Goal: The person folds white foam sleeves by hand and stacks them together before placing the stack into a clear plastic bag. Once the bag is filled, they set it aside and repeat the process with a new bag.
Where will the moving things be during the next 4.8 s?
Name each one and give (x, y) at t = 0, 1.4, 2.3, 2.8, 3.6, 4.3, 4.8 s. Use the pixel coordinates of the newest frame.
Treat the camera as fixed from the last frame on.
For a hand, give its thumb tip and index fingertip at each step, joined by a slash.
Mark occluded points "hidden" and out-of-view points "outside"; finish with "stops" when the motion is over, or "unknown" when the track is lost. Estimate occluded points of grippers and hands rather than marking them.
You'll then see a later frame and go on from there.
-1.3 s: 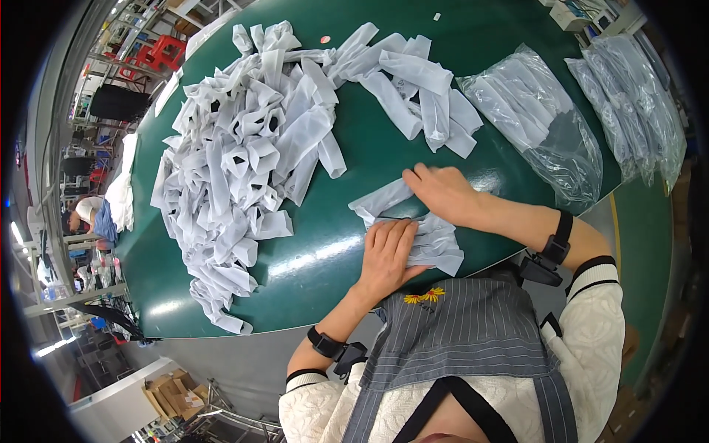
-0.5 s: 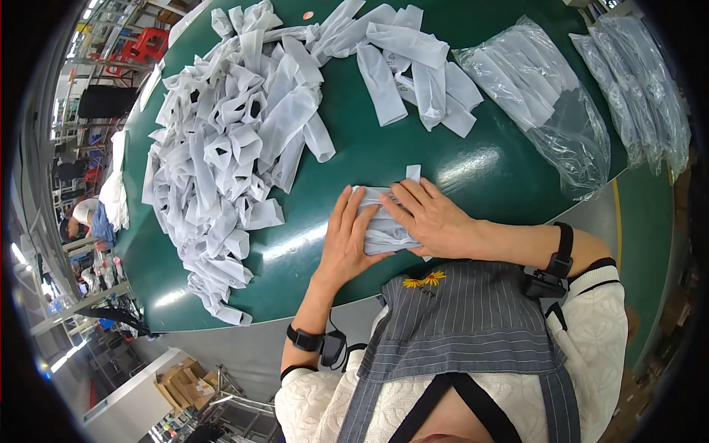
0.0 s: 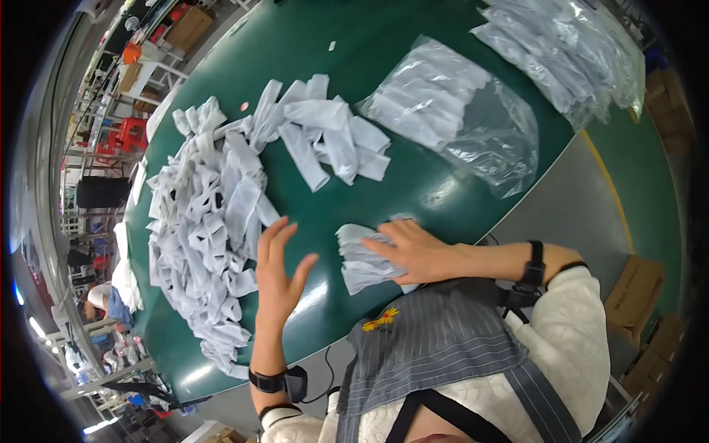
clear plastic bag of sleeves: (456, 113) (449, 101) stops
stack of white foam sleeves: hidden hidden (360, 243) (351, 241) (389, 234) (384, 241) (405, 227)
white foam sleeve: hidden hidden (316, 202) (314, 218) hidden hidden hidden
white foam sleeve: hidden hidden (327, 161) (327, 161) (327, 161) (367, 205) hidden
white foam sleeve: hidden hidden hidden hidden (334, 124) (334, 124) (335, 109)
left hand: (329, 263)/(305, 226) (481, 161)/(488, 119) (350, 245)/(334, 225) (347, 256)/(333, 246) (388, 254)/(373, 223) (386, 263)/(363, 235) (404, 256)/(387, 217)
right hand: (397, 278)/(367, 242) (463, 92)/(465, 55) (381, 243)/(383, 234) (341, 200)/(335, 195) (408, 209)/(400, 209) (418, 206)/(416, 205) (383, 127)/(378, 117)

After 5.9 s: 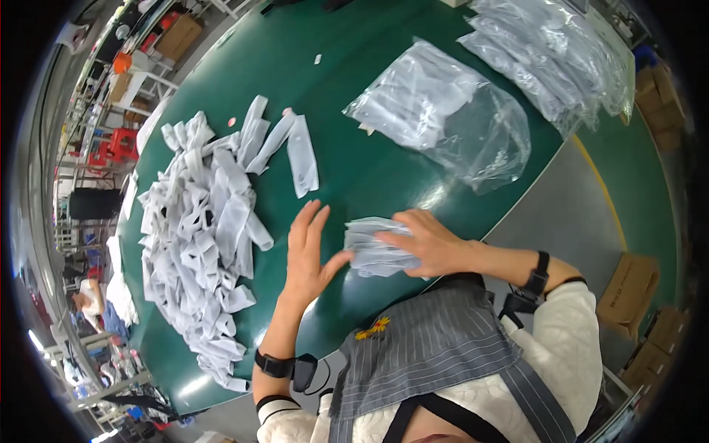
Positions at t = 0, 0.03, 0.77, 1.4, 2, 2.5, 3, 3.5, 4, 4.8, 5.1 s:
clear plastic bag of sleeves: (443, 113) (443, 113) (422, 108) (423, 94) (400, 90) stops
stack of white foam sleeves: (380, 246) (395, 244) (421, 130) hidden hidden hidden hidden hidden hidden hidden hidden
stack of white foam sleeves: hidden hidden hidden hidden hidden hidden (342, 222) (381, 248) (373, 237) (354, 220) (353, 236)
white foam sleeve: (302, 156) (302, 156) (302, 156) (302, 156) (302, 156) (340, 195) hidden hidden hidden hidden hidden
white foam sleeve: hidden hidden hidden hidden hidden (289, 155) (282, 188) stops
white foam sleeve: hidden hidden hidden hidden hidden (264, 149) (267, 162) stops
left hand: (365, 259)/(344, 204) (379, 253)/(358, 195) (474, 179)/(486, 156) (488, 155)/(486, 123) (261, 142)/(244, 125) (328, 160)/(309, 142) (368, 246)/(351, 226) (378, 262)/(372, 252) (370, 259)/(359, 244) (356, 243)/(341, 225) (352, 254)/(341, 235)
right hand: (410, 268)/(382, 236) (424, 266)/(400, 232) (430, 162)/(424, 117) (445, 126)/(446, 100) (488, 145)/(481, 138) (362, 146)/(336, 137) (365, 204)/(363, 196) (351, 182)/(344, 177) (331, 188)/(319, 184) (333, 168)/(308, 165) (374, 218)/(352, 213)

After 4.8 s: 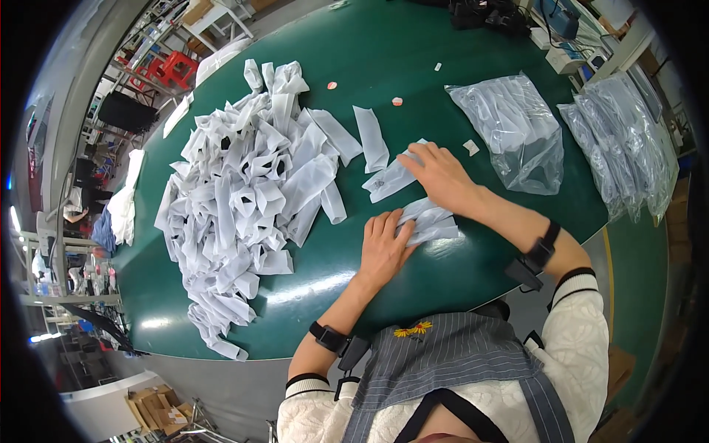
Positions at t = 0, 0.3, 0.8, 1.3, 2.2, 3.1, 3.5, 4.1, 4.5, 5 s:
clear plastic bag of sleeves: (512, 127) (512, 127) (512, 127) (512, 127) (512, 127) (512, 127) (512, 127) (525, 127) (522, 139) (509, 141)
stack of white foam sleeves: (423, 224) (417, 238) (423, 235) (422, 232) (405, 243) (424, 219) (520, 237) (547, 181) (542, 167) hidden
left hand: (415, 246)/(411, 224) (409, 254)/(410, 234) (414, 253)/(412, 225) (419, 254)/(412, 220) (404, 267)/(404, 228) (424, 267)/(419, 237) (525, 176)/(535, 139) (533, 201)/(546, 186) (541, 211)/(543, 205) (335, 166)/(319, 150)
right hand: (425, 168)/(407, 155) (440, 229)/(423, 216) (424, 177)/(416, 169) (371, 157)/(375, 147) (418, 267)/(402, 225) (439, 257)/(442, 206) (521, 278)/(536, 229) (538, 209)/(561, 178) (533, 181)/(548, 151) (554, 215)/(552, 202)

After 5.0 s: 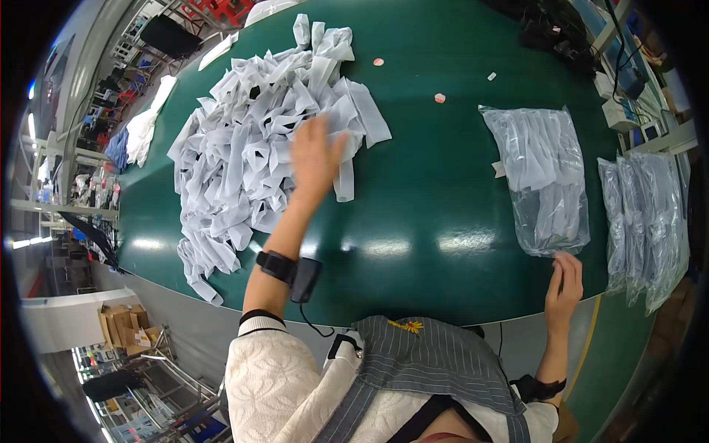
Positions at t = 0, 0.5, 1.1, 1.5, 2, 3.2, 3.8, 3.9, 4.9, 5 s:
stack of white foam sleeves: hidden hidden (408, 247) (385, 265) (397, 256) (423, 258) (425, 266) (429, 250) (458, 257) (465, 264)
left hand: (358, 142)/(347, 123) (403, 178)/(391, 152) (395, 277)/(392, 245) (371, 276)/(369, 264) (382, 271)/(385, 254) (404, 284)/(416, 249) (409, 284)/(416, 244) (414, 278)/(416, 239) (442, 260)/(449, 246) (448, 259)/(456, 243)
right hand: (555, 262)/(557, 249) (403, 233)/(410, 213) (426, 232)/(424, 229) (406, 222)/(403, 209) (421, 230)/(416, 219) (446, 224)/(455, 216) (457, 249)/(452, 240) (465, 257)/(462, 245) (442, 288)/(469, 244) (451, 295)/(476, 251)

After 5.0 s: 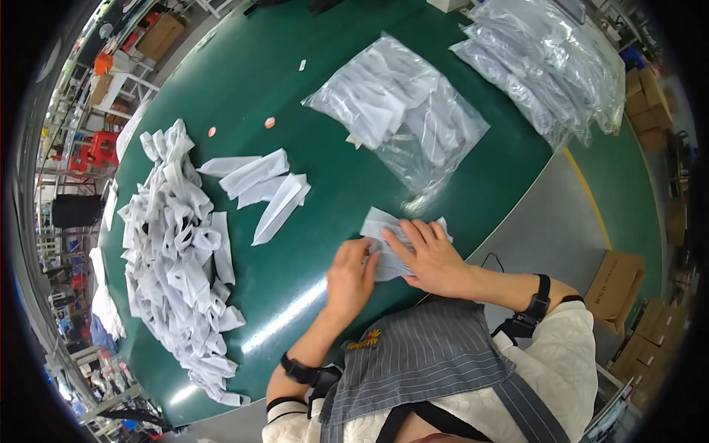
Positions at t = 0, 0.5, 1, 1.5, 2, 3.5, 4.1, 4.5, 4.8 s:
clear plastic bag of sleeves: (397, 113) (384, 105) (404, 115) stops
stack of white foam sleeves: (397, 244) (433, 161) (418, 143) hidden hidden hidden hidden hidden hidden
stack of white foam sleeves: hidden hidden hidden hidden (350, 265) (335, 273) (338, 266) (336, 259) (331, 272)
white foam sleeve: (280, 208) (280, 208) (280, 208) (324, 235) hidden hidden hidden hidden hidden
white foam sleeve: (255, 174) (255, 174) (255, 174) (302, 201) (296, 218) hidden hidden hidden hidden
white foam sleeve: (226, 166) (226, 166) (226, 166) (253, 200) (261, 212) (296, 242) hidden hidden hidden
left hand: (376, 252)/(371, 235) (440, 178)/(442, 163) (417, 186)/(412, 168) (299, 200)/(290, 191) (352, 282)/(343, 265) (341, 292)/(320, 270) (347, 288)/(323, 264) (353, 283)/(320, 262) (344, 290)/(308, 264)
right hand: (411, 274)/(397, 226) (436, 170)/(433, 137) (414, 154)/(412, 125) (355, 228)/(342, 214) (352, 236)/(349, 227) (331, 234)/(325, 236) (311, 222)/(308, 227) (260, 217)/(250, 217) (330, 236)/(330, 233)

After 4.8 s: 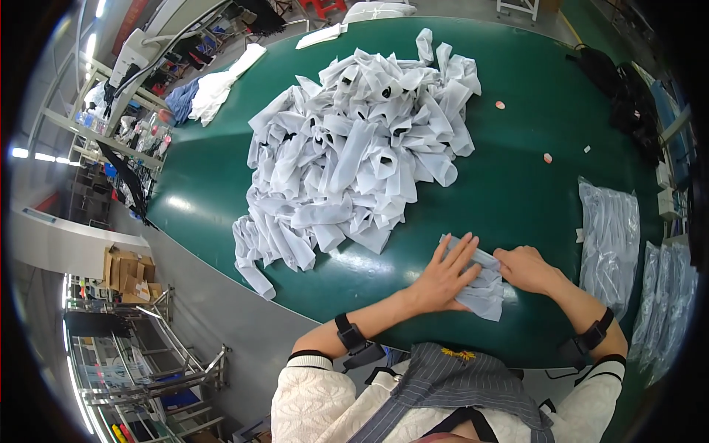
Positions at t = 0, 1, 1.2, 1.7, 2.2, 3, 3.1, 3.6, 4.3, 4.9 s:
stack of white foam sleeves: (476, 282) (521, 273) (509, 287) (553, 332) (610, 260) hidden hidden hidden hidden hidden
white foam sleeve: hidden hidden hidden hidden hidden hidden hidden hidden (422, 285) (416, 314)
left hand: (468, 303)/(479, 263) (509, 324)/(517, 291) (510, 280)/(526, 264) (575, 323)/(604, 304) (610, 283)/(625, 274) (378, 169)/(366, 147) (402, 175)/(387, 153) (451, 175)/(438, 154) (397, 297)/(407, 277) (416, 332)/(406, 291)
right hand: (503, 261)/(504, 258) (512, 304)/(539, 265) (496, 310)/(516, 274) (536, 355)/(570, 328) (608, 279)/(629, 270) (534, 279)/(537, 260) (491, 256)/(503, 218) (458, 203)/(461, 179) (447, 307)/(446, 277) (424, 327)/(425, 304)

